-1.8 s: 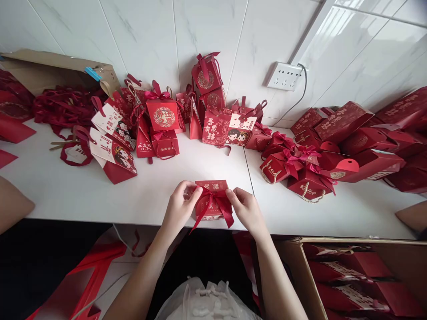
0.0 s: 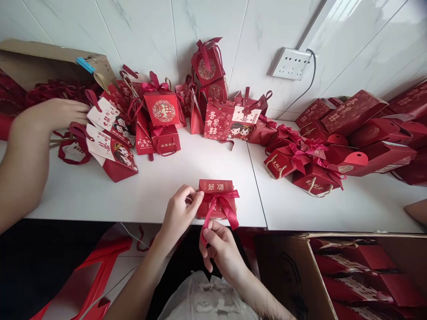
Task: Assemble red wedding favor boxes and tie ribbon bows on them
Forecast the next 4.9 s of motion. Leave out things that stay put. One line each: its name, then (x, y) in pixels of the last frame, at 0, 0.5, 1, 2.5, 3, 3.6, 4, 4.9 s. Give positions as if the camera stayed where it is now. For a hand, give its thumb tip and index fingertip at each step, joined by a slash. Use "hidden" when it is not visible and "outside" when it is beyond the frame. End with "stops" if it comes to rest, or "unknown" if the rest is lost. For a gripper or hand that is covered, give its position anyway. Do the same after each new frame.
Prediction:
red favor box with gold characters, bow and gold rope handles: (216, 200) (221, 201) (221, 201) (219, 200) (218, 202) (220, 201) (229, 206) (375, 283)
left hand: (201, 192)/(194, 204) (215, 197)/(218, 197) (215, 195)/(219, 196) (204, 190)/(195, 205) (200, 192)/(192, 207) (206, 191)/(204, 194) (225, 228)/(228, 234) (291, 232)/(300, 231)
right hand: (203, 229)/(205, 239) (210, 233)/(215, 243) (242, 227)/(244, 250) (237, 190)/(242, 206) (237, 191)/(242, 207) (224, 225)/(246, 181) (229, 225)/(258, 191) (385, 293)/(360, 268)

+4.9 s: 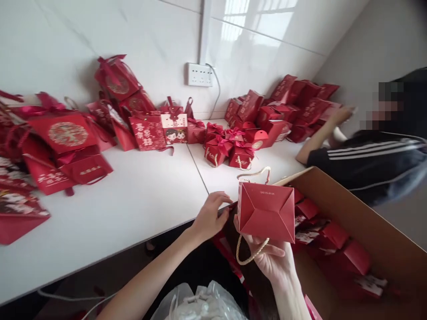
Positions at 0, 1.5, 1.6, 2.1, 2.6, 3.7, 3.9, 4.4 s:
red favor box with gold characters, bow and gold rope handles: (266, 212) (298, 259) (302, 252) (315, 256) (327, 263) (316, 242) (311, 238) (317, 231)
left hand: (225, 205)/(231, 202) (275, 209)/(274, 205) (295, 232)/(286, 221) (332, 299)/(322, 290) (356, 317)/(338, 297) (310, 274)/(305, 277) (310, 286)/(304, 288) (288, 254)/(282, 224)
right hand: (271, 216)/(259, 208) (301, 284)/(319, 252) (299, 274)/(318, 247) (312, 274)/(334, 253) (324, 279)/(348, 260) (319, 264)/(337, 251) (313, 260)/(331, 247) (322, 260)/(344, 255)

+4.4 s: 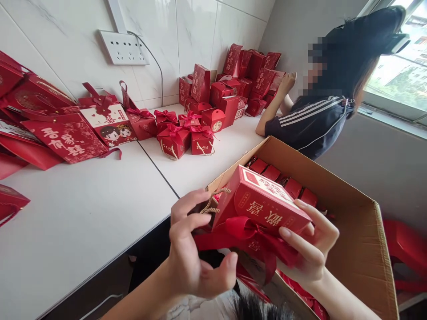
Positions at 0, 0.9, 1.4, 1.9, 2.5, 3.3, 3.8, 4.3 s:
red favor box with gold characters, bow and gold rope handles: (259, 212) (262, 208) (261, 210) (261, 210) (257, 208) (236, 215) (246, 215) (266, 204)
left hand: (234, 246)/(222, 218) (242, 254)/(243, 237) (238, 253)/(247, 247) (238, 248)/(248, 247) (232, 242)/(238, 239) (211, 201)/(205, 223) (246, 246)/(235, 259) (224, 199)/(221, 204)
right hand: (270, 233)/(280, 229) (271, 226)/(275, 234) (269, 229)/(273, 232) (267, 232)/(272, 229) (259, 229)/(268, 224) (241, 235)/(256, 196) (248, 233)/(277, 202) (291, 207)/(278, 199)

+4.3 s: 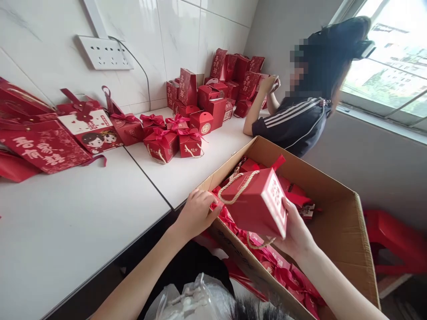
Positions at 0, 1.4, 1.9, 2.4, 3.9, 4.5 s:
red favor box with gold characters, bow and gold rope handles: (254, 203) (263, 226) (271, 235) hidden hidden hidden
red favor box with round gold emblem and red ribbon: hidden hidden hidden hidden outside (85, 241)
left hand: (214, 200)/(212, 206) (222, 211)/(222, 209) (222, 210)/(221, 208) (223, 212)/(222, 209) outside (20, 259)/(26, 237)
right hand: (276, 204)/(266, 197) (265, 236)/(268, 215) (272, 242)/(273, 226) unknown

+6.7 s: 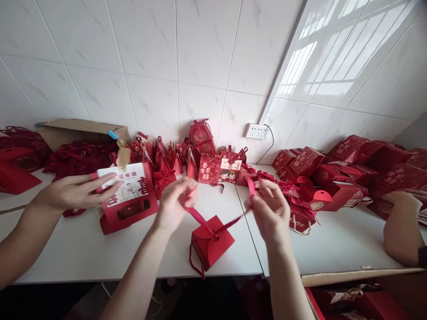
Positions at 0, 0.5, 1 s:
left hand: (189, 184)/(190, 194) (204, 240)/(198, 239) (200, 241)/(189, 254)
right hand: (257, 196)/(261, 187) (221, 232)/(225, 233) (232, 240)/(234, 255)

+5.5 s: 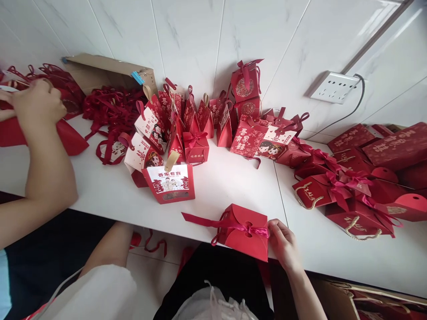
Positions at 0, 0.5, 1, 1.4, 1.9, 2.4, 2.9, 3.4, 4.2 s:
right hand: (271, 220)/(270, 232) (271, 221)/(268, 231) (270, 224)/(269, 232) (277, 228)/(267, 237) (269, 228)/(268, 241) (270, 230)/(274, 244) (280, 241)/(279, 240) (276, 236)/(277, 250) (274, 240)/(275, 249)

